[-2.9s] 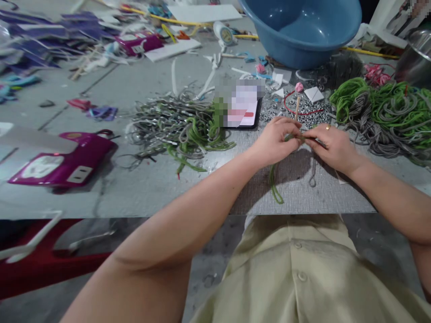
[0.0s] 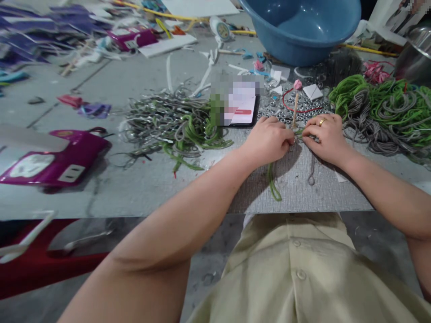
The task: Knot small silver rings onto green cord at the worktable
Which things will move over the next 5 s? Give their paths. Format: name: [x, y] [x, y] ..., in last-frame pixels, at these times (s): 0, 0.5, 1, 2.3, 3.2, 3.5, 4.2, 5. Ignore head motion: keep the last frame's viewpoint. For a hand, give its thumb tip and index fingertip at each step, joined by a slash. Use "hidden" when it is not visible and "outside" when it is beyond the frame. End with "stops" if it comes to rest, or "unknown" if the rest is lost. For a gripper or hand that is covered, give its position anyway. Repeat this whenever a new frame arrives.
left hand: [283, 142]/[288, 145] [288, 139]/[288, 141] [285, 139]/[289, 141] [292, 136]/[290, 141] [303, 123]/[294, 141] [303, 125]/[294, 144] [295, 130]/[296, 136] [297, 131]/[298, 136]
right hand: [302, 135]/[300, 140] [301, 134]/[299, 140] [302, 138]/[300, 143] [299, 135]/[297, 140] [304, 127]/[301, 130] [302, 130]/[298, 133] stops

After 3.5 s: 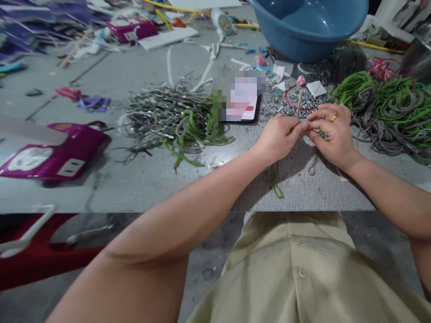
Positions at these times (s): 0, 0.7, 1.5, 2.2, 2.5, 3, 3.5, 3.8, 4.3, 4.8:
green and grey cord piece: [307, 128] [304, 129] [304, 129] [302, 130] [302, 130] [301, 130] [301, 130] [300, 132] [293, 134] [286, 135]
left hand: [307, 122]/[296, 141] [298, 127]/[298, 134] [300, 128]/[300, 133] [290, 136]/[294, 138] [291, 137]/[293, 139] [292, 136]/[294, 139] [292, 135]/[294, 140] [292, 137]/[294, 140] [282, 131]/[281, 133] [266, 130]/[266, 129]
right hand: [305, 128]/[301, 131] [304, 128]/[302, 130] [304, 127]/[302, 131] [306, 131]/[304, 137] [305, 131]/[303, 137] [302, 133]/[300, 138] [302, 134]/[299, 138] stops

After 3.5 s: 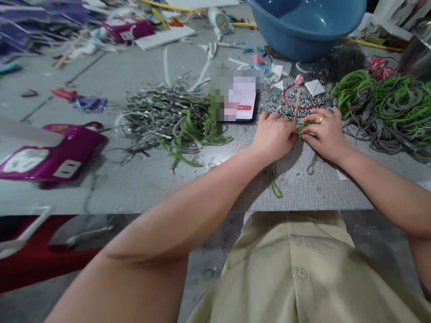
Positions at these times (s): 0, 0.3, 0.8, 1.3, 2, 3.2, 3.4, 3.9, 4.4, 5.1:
green and grey cord piece: [300, 129] [299, 131] [292, 133] [285, 134] [280, 138] [281, 141] [279, 142] [275, 140] [288, 138] [289, 139]
left hand: [291, 135]/[293, 140] [291, 136]/[293, 140] [280, 131]/[280, 133] [264, 130]/[264, 128] [277, 145]/[263, 142] [274, 147]/[264, 149] [268, 151]/[264, 154] [271, 124]/[281, 131] [279, 143]/[286, 144] [285, 108]/[290, 91]
right hand: [301, 133]/[298, 137] [300, 136]/[295, 135] [299, 136]/[296, 136] [299, 136]/[297, 137] [289, 154]/[282, 141] [290, 162]/[298, 162] [291, 166]/[295, 165] [288, 173]/[277, 152] [294, 167]/[290, 163] [295, 150]/[292, 148]

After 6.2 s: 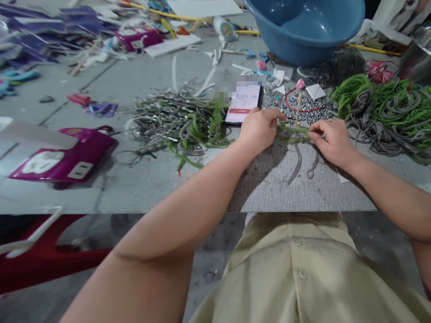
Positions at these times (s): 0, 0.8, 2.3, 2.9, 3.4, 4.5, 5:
green and grey cord piece: [295, 135] [304, 136] [306, 135] [305, 135] stops
left hand: [271, 121]/[282, 119] [302, 144]/[315, 109] [298, 136]/[301, 139] [298, 137]/[299, 141] [290, 138]/[295, 143] stops
right hand: [307, 133]/[308, 136] [303, 132]/[305, 138] [303, 132]/[308, 141] [304, 136]/[306, 141] [305, 139]/[302, 140] [304, 139]/[301, 142] [304, 139]/[301, 143]

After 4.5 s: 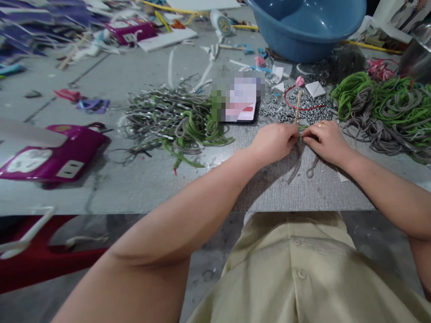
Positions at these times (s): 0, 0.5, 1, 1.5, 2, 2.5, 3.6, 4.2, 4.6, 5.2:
green and grey cord piece: [301, 134] [301, 135] [303, 135] [306, 136] [309, 136] [310, 138] [293, 140] stops
left hand: [291, 138]/[294, 142] [292, 138]/[295, 142] [294, 141]/[297, 138] [296, 142]/[297, 138] [296, 145]/[297, 140] [299, 148]/[298, 143] [276, 140]/[280, 143] [276, 141]/[281, 143] stops
right hand: [303, 138]/[300, 141] [303, 138]/[300, 142] [305, 139]/[301, 143] [314, 133]/[311, 138] [335, 116]/[333, 120] [349, 108]/[349, 113] [300, 146]/[297, 147] [292, 146]/[291, 141] [295, 145]/[293, 143] [293, 144]/[295, 142]

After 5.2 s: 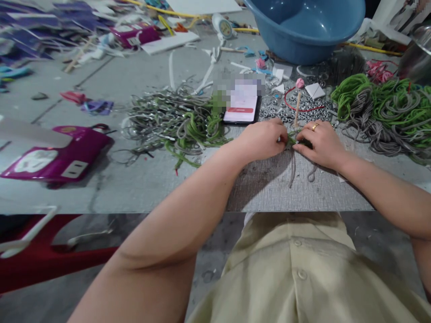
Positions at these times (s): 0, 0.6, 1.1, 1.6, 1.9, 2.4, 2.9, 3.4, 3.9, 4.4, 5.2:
green and grey cord piece: [290, 140] [290, 141] [300, 142] [297, 142] [298, 141] [298, 141] [298, 141] [298, 141] [302, 141] [304, 143] [299, 137]
left hand: [279, 143]/[283, 146] [273, 139]/[276, 140] [293, 150]/[298, 144] [288, 148]/[292, 144] [287, 148]/[291, 146] [288, 148]/[292, 142] [289, 147]/[291, 144] [287, 149]/[291, 145] [283, 135]/[289, 132] [293, 147]/[297, 141] [293, 147]/[295, 144]
right hand: [293, 145]/[295, 143] [298, 148]/[297, 147] [304, 147]/[298, 142] [301, 150]/[294, 144] [301, 147]/[301, 144] [301, 147]/[301, 146] [301, 147]/[300, 147] [302, 146]/[300, 145] [325, 121]/[320, 121] [314, 170]/[315, 174] [302, 137]/[304, 139]

